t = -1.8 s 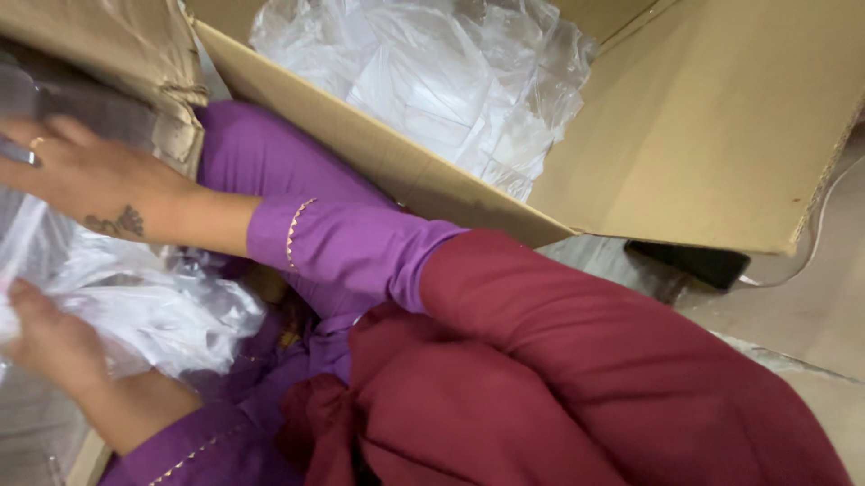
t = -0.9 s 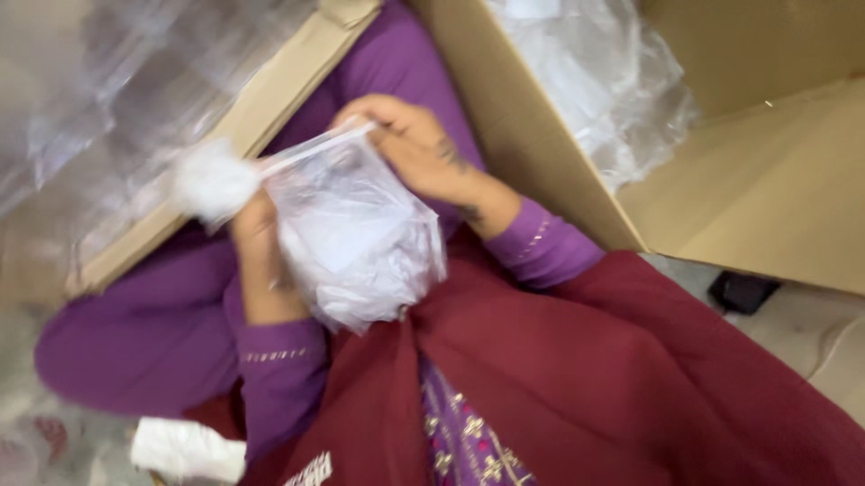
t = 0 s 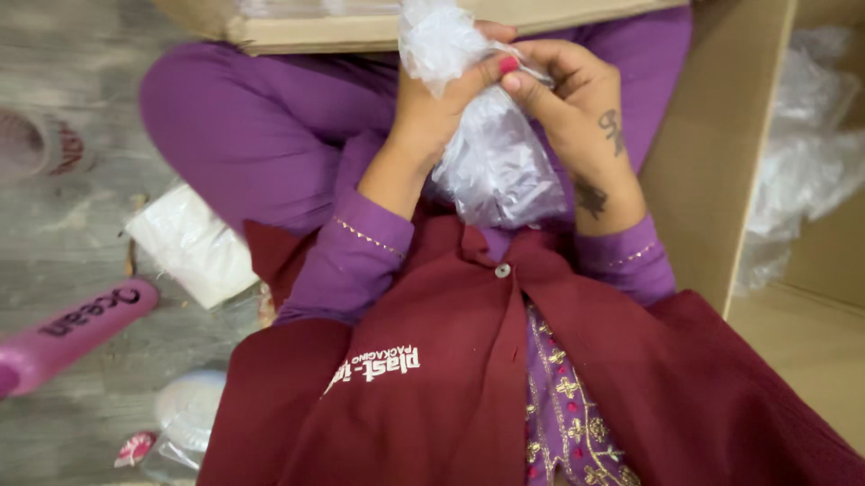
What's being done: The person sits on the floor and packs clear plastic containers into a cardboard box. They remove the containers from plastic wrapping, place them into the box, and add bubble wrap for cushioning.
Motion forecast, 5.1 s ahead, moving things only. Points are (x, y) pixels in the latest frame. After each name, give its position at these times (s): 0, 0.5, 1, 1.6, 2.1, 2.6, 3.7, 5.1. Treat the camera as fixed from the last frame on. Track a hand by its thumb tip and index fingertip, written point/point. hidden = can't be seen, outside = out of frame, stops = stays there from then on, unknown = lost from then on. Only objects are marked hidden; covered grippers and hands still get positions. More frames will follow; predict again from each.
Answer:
bunch of thin plastic bags: (473, 121) (400, 92) (419, 117) (429, 114) (425, 117) (439, 104) (419, 104) (252, 32)
thin clear plastic bag: (514, 149) (460, 107) (461, 95) (457, 116) (476, 121) (503, 92) (494, 119) hidden
left hand: (501, 62)/(496, 38) (397, 21)/(399, 12) (444, 43)/(441, 22) (445, 40)/(440, 27) (443, 36)/(446, 34) (408, 10)/(433, 2) (445, 30)/outside outside
right hand: (516, 79)/(518, 59) (457, 12)/(457, 15) (478, 5)/(472, 17) (472, 53)/(472, 25) (465, 42)/(464, 51) outside (511, 15)/outside outside

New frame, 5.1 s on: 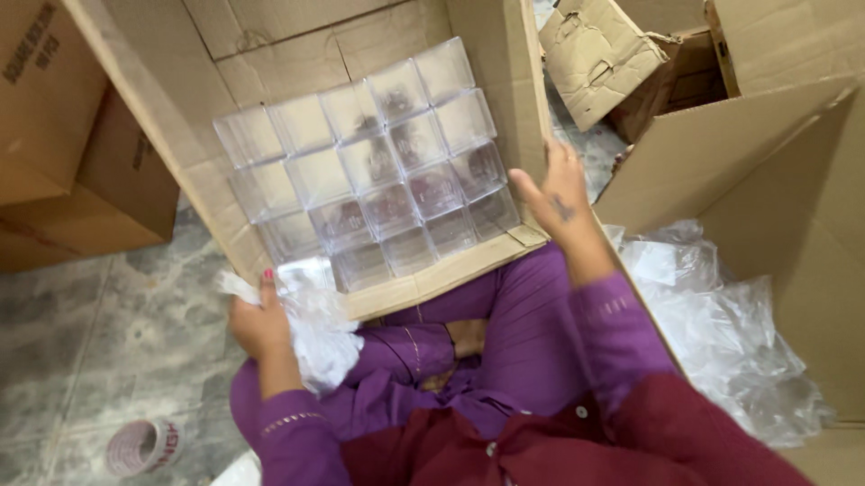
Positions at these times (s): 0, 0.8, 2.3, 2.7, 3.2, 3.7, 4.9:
bunch of thin plastic bags: (308, 331) (276, 284) outside (236, 444) (278, 422) (317, 399) (349, 296)
cardboard box of clear containers: (358, 142) (346, 119) (361, 182) (351, 194) (334, 198) (385, 176) (411, 155)
left hand: (270, 273)/(252, 283) (243, 228)/(228, 231) (165, 432)/(92, 447) (170, 384)/(138, 401) (193, 381)/(180, 404) (267, 354)/(263, 380) (309, 265)/(296, 257)
right hand: (523, 172)/(549, 142) (526, 160)/(537, 151) (597, 276)/(614, 273) (578, 281)/(594, 277) (584, 271)/(605, 258) (614, 269)/(633, 247) (551, 225)/(574, 213)

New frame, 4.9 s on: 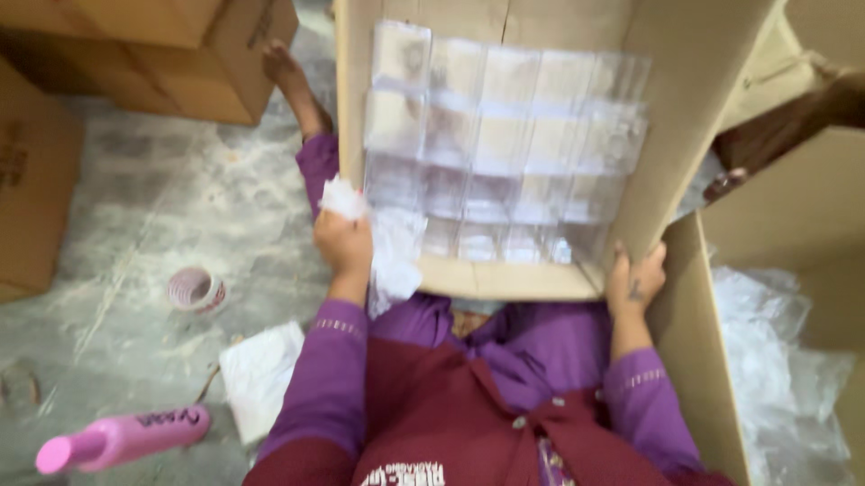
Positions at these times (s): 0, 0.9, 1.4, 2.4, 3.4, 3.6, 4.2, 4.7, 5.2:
bunch of thin plastic bags: (385, 250) (416, 280) (452, 285) (471, 317) (473, 328) (475, 325) (493, 361) (497, 344) (471, 303)
cardboard box of clear containers: (500, 121) (489, 219) (499, 235) stops
thin clear plastic bag: hidden (435, 245) (510, 245) (516, 307) (504, 318) (513, 318) (533, 382) (543, 369) (513, 289)
left hand: (356, 205)/(346, 193) (392, 248)/(379, 243) (461, 266)/(458, 231) (496, 300)/(488, 288) (493, 291)/(484, 289) (496, 298)/(478, 289) (531, 360)/(531, 349) (515, 322)/(528, 330) (468, 255)/(467, 254)
right hand: (619, 246)/(651, 241) (547, 244)/(562, 207) (549, 246)/(559, 226) (526, 285)/(528, 286) (524, 292)/(524, 306) (533, 285)/(532, 299) (557, 372)/(555, 365) (566, 331)/(562, 336) (551, 249)/(542, 261)

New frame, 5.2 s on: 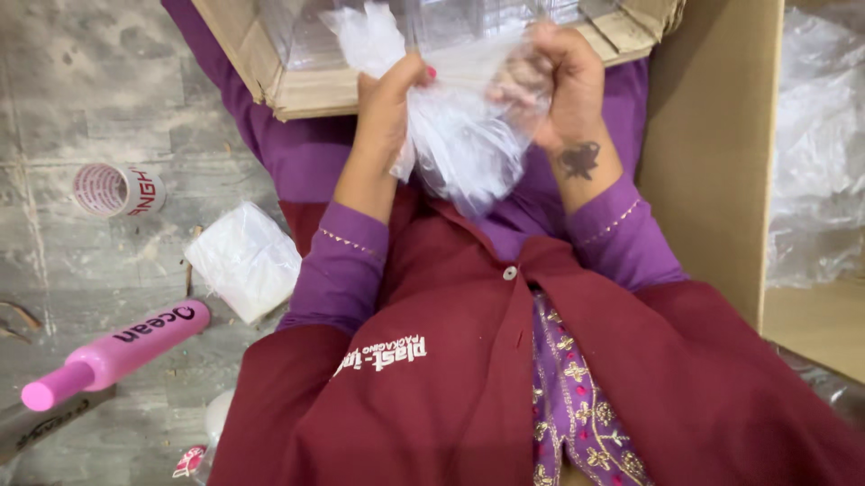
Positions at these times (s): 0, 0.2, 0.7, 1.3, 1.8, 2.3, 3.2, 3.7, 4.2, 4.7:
bunch of thin plastic bags: (439, 121) (434, 91) (438, 159) (423, 117) (444, 149) (444, 124) (422, 99) (306, 9) (330, 75) (356, 146)
cardboard box of clear containers: (446, 34) (446, 34) (446, 34) (446, 34) (446, 34) (446, 34) (446, 34) outside outside (447, 28)
clear square container: hidden (465, 12) (472, 183) (466, 51) (481, 78) hidden hidden hidden hidden hidden
thin clear plastic bag: (487, 94) (469, 19) (485, 182) (473, 73) (494, 80) hidden hidden hidden hidden hidden
thin clear plastic bag: hidden hidden hidden hidden hidden hidden (541, 96) (612, 35) outside (606, 97)
left hand: (424, 57)/(425, 56) (421, 1)/outside (453, 86)/(460, 83) (414, 24)/(409, 10) (427, 55)/(441, 37) (431, 62)/(439, 21) (386, 17)/(366, 6) outside unknown
right hand: (531, 23)/(520, 45) outside (531, 177)/(512, 168) (514, 28)/(504, 13) (520, 38)/(514, 20) (826, 109)/(836, 99) (570, 24)/(581, 12) unknown

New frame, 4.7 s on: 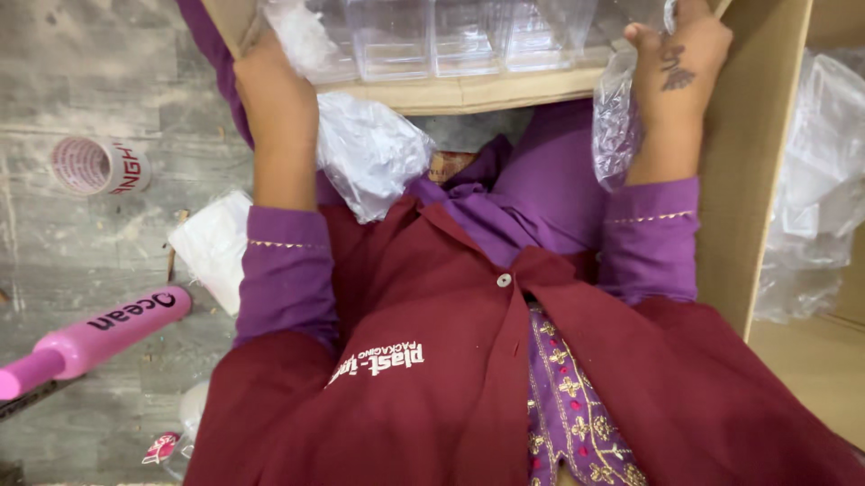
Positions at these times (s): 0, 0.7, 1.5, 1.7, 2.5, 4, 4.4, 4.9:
bunch of thin plastic bags: (358, 142) (457, 159) (465, 161) (462, 166) (470, 167) (443, 114) (471, 162) (453, 140)
clear square container: hidden (467, 44) (467, 44) (467, 44) (467, 44) (476, 44) (513, 113) (501, 175)
thin clear plastic bag: (615, 115) (506, 166) (504, 181) (512, 186) (525, 213) (475, 109) (505, 142) (510, 165)
left hand: (286, 62)/(290, 45) (483, 126)/(452, 117) (489, 122)/(478, 115) (483, 116)/(465, 114) (483, 121)/(486, 110) (446, 37)/(435, 18) (467, 76)/(494, 67) (461, 74)/(454, 59)
right hand: (640, 35)/(672, 26) (532, 107)/(537, 85) (522, 103)/(533, 73) (514, 112)/(525, 77) (500, 124)/(504, 122) (507, 46)/(519, 29) (572, 75)/(602, 75) (549, 97)/(530, 91)

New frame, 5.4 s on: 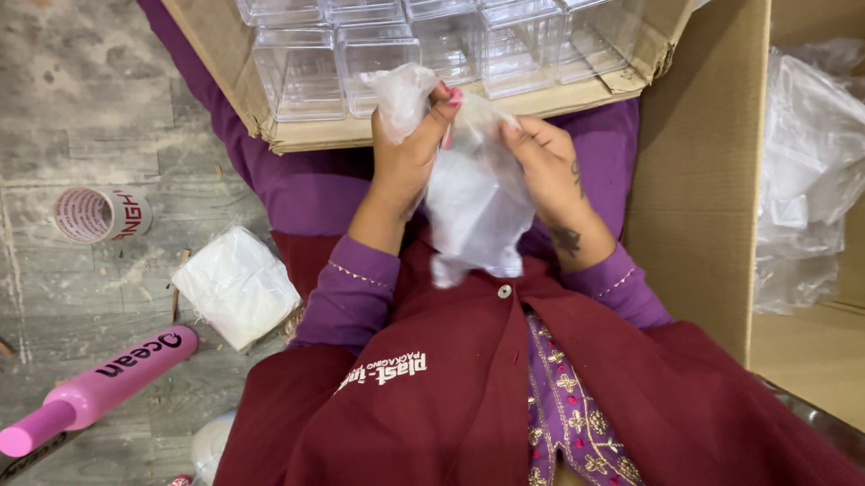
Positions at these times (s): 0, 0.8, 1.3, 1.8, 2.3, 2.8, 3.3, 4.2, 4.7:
bunch of thin plastic bags: (432, 162) (425, 137) (402, 143) (440, 168) (431, 166) (454, 186) (473, 211) (483, 209) (480, 229)
clear square container: (473, 209) (518, 178) (459, 147) (480, 175) (477, 159) (486, 164) (490, 163) (503, 204) (490, 175)
thin clear plastic bag: (477, 196) (560, 159) (489, 169) (515, 189) (514, 178) (518, 176) (516, 167) (517, 208) (498, 189)
left hand: (452, 102)/(443, 99) (458, 60)/(461, 47) (444, 177)/(452, 109) (475, 227)/(476, 125) (449, 185)/(471, 122) (493, 208)/(493, 130) (457, 151)/(506, 129) (504, 205)/(535, 172) (483, 151)/(522, 153)
right hand: (509, 127)/(491, 129) (503, 217)/(514, 152) (477, 231)/(504, 157) (507, 247)/(549, 159) (502, 233)/(529, 169) (506, 217)/(529, 161) (538, 205)/(553, 201) (521, 258)/(536, 170) (529, 207)/(553, 205)

